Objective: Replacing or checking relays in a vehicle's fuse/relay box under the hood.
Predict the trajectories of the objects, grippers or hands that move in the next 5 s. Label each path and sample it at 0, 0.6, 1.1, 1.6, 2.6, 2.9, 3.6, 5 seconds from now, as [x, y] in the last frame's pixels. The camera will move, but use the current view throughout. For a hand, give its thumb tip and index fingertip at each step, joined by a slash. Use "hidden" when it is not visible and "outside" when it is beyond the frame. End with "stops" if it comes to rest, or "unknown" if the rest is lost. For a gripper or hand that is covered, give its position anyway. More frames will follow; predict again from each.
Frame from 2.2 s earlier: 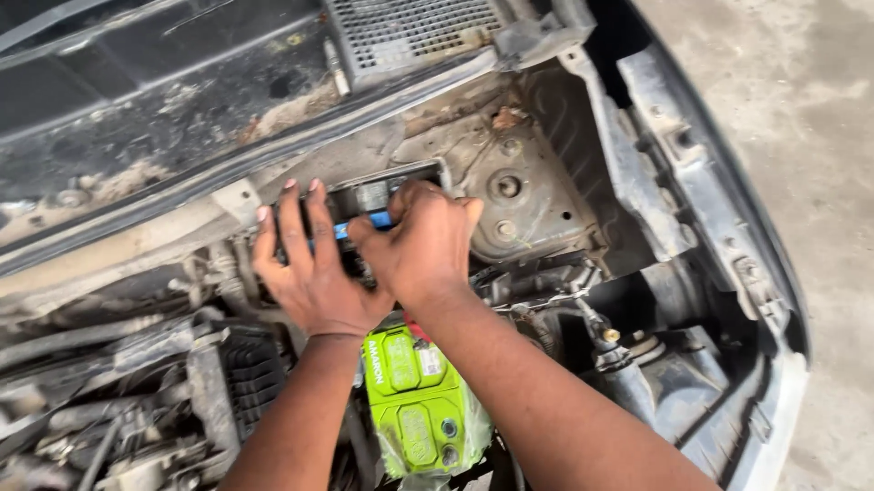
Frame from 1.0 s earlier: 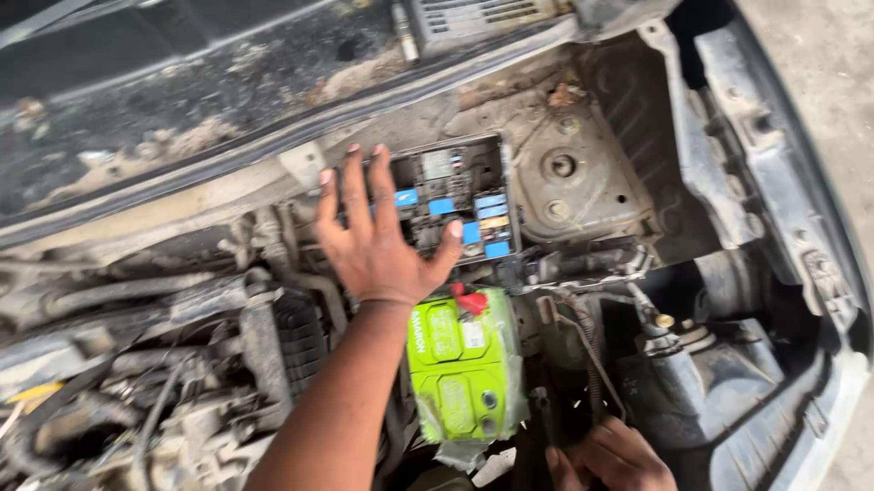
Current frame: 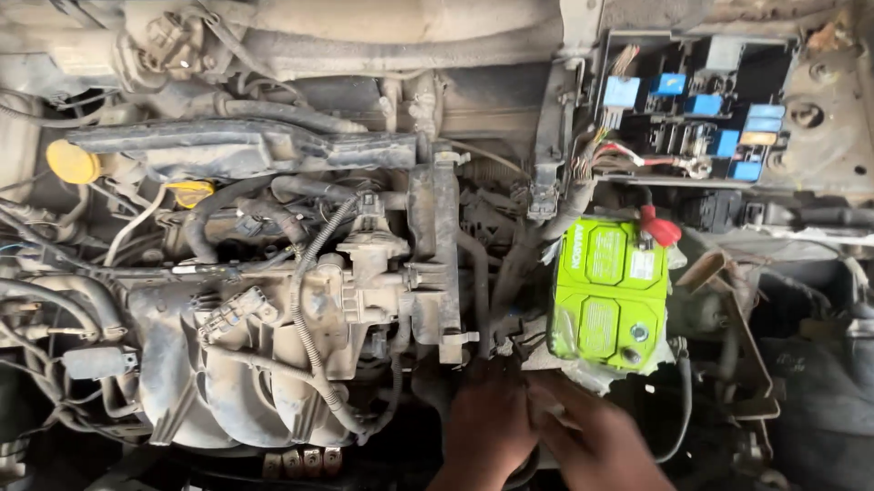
small blue relay: hidden hidden hidden hidden [757, 177] [809, 99] [776, 81] outside
left hand: [523, 407]/[515, 393] [512, 411]/[494, 395] [516, 405]/[495, 398] [518, 400]/[507, 387] [682, 184]/[653, 61] [670, 178]/[645, 61] [663, 182]/[626, 74] [664, 183]/[626, 78]
right hand: [545, 413]/[536, 370] [490, 326]/[499, 322] [497, 296]/[512, 274] [464, 345]/[466, 342] [742, 190]/[782, 162] [787, 127]/[824, 78] [760, 104]/[793, 65] outside

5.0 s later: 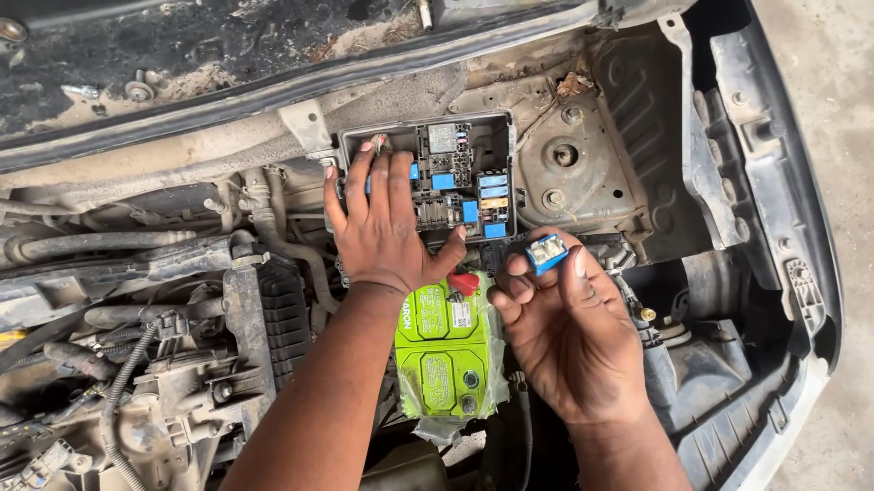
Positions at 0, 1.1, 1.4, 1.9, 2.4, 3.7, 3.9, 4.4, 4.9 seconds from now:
small blue relay: [548, 254] [451, 171] [458, 169] [453, 172] [453, 170] [447, 164] stops
left hand: [460, 234]/[400, 154] [450, 207]/[405, 149] [462, 213]/[412, 154] [450, 204]/[406, 146] [440, 204]/[401, 152] [436, 206]/[416, 166] [439, 203]/[412, 161] [442, 199]/[413, 160] [443, 208]/[415, 164]
right hand: [581, 259]/[541, 239] [434, 177]/[462, 161] [439, 179]/[468, 170] [437, 185]/[464, 174] [440, 176]/[468, 165] [434, 169]/[455, 165] [431, 164]/[461, 178] [435, 166]/[464, 170] [437, 167]/[463, 167]

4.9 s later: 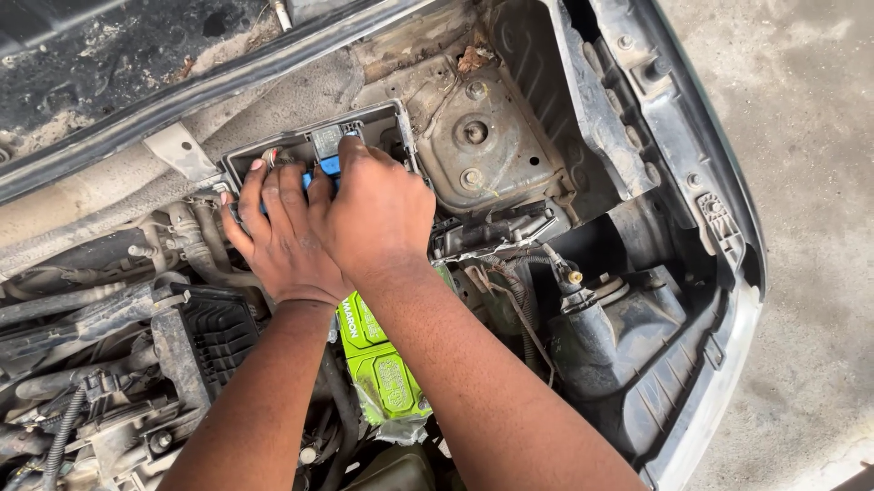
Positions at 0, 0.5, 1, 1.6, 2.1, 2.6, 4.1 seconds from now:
left hand: [355, 212]/[315, 174] [377, 214]/[291, 158] [329, 215]/[270, 187] [325, 210]/[271, 182] [331, 208]/[274, 182] [332, 206]/[273, 182] [344, 202]/[276, 183]
right hand: [317, 175]/[347, 169] [316, 167]/[353, 158] [301, 178]/[344, 173] [304, 178]/[343, 174] [301, 181]/[347, 171] [292, 180]/[345, 181] [308, 174]/[347, 173]

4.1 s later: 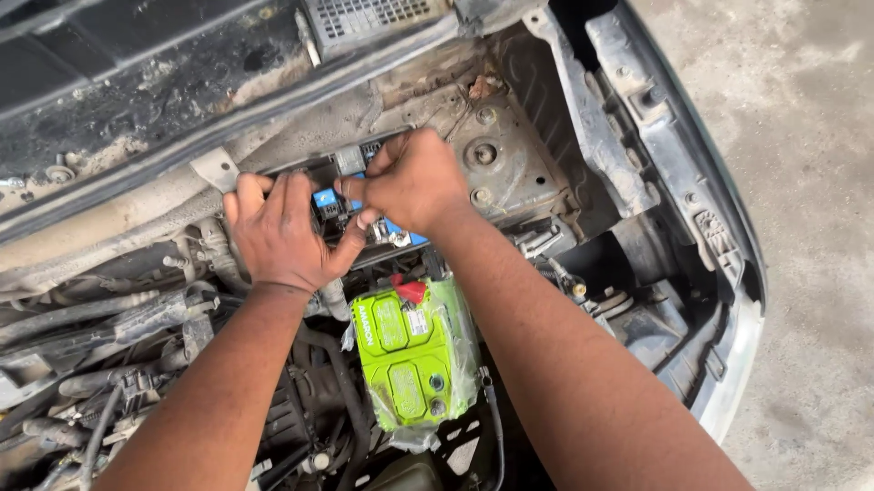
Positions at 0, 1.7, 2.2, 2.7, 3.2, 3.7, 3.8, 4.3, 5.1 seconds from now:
right hand: [343, 188]/[377, 187] [340, 190]/[370, 190] [334, 182]/[363, 168] [340, 191]/[373, 189] [342, 191]/[378, 183] [334, 193]/[370, 186] [335, 193]/[372, 184] [329, 191]/[368, 185] [338, 180]/[372, 177]

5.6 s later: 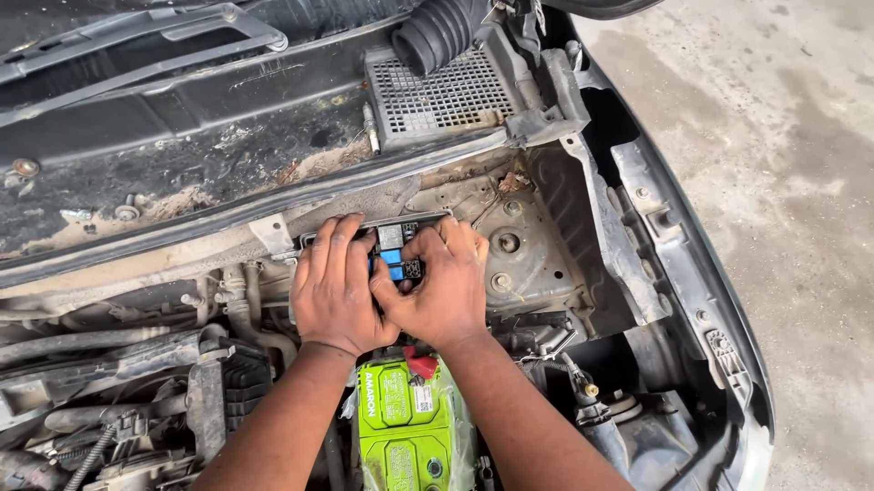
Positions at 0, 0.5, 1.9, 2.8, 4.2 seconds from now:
left hand: [382, 274]/[370, 241] [383, 276]/[372, 240] [386, 280]/[371, 239] [386, 274]/[369, 238] [393, 288]/[369, 238]

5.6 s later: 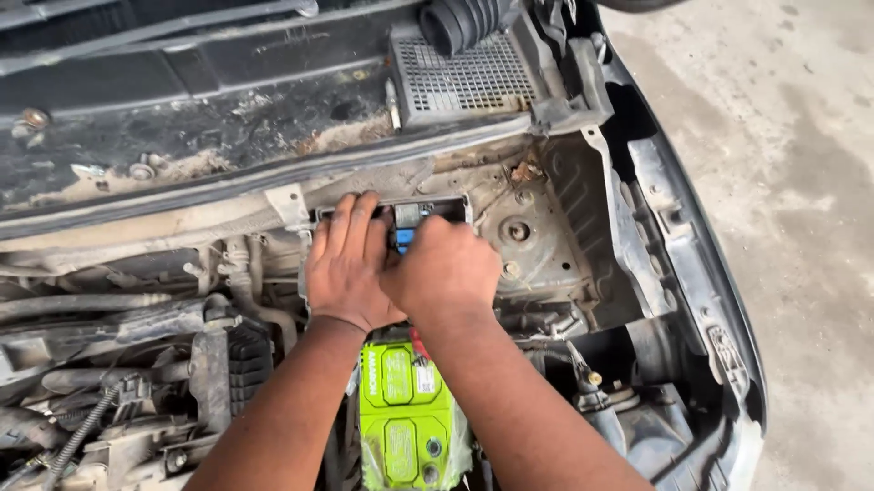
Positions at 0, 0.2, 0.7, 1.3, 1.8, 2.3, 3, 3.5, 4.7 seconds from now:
right hand: [394, 263]/[425, 253] [390, 255]/[430, 250] [392, 264]/[424, 267] [406, 266]/[429, 252] [404, 260]/[423, 269] [399, 268]/[427, 257] [395, 263]/[419, 270] stops

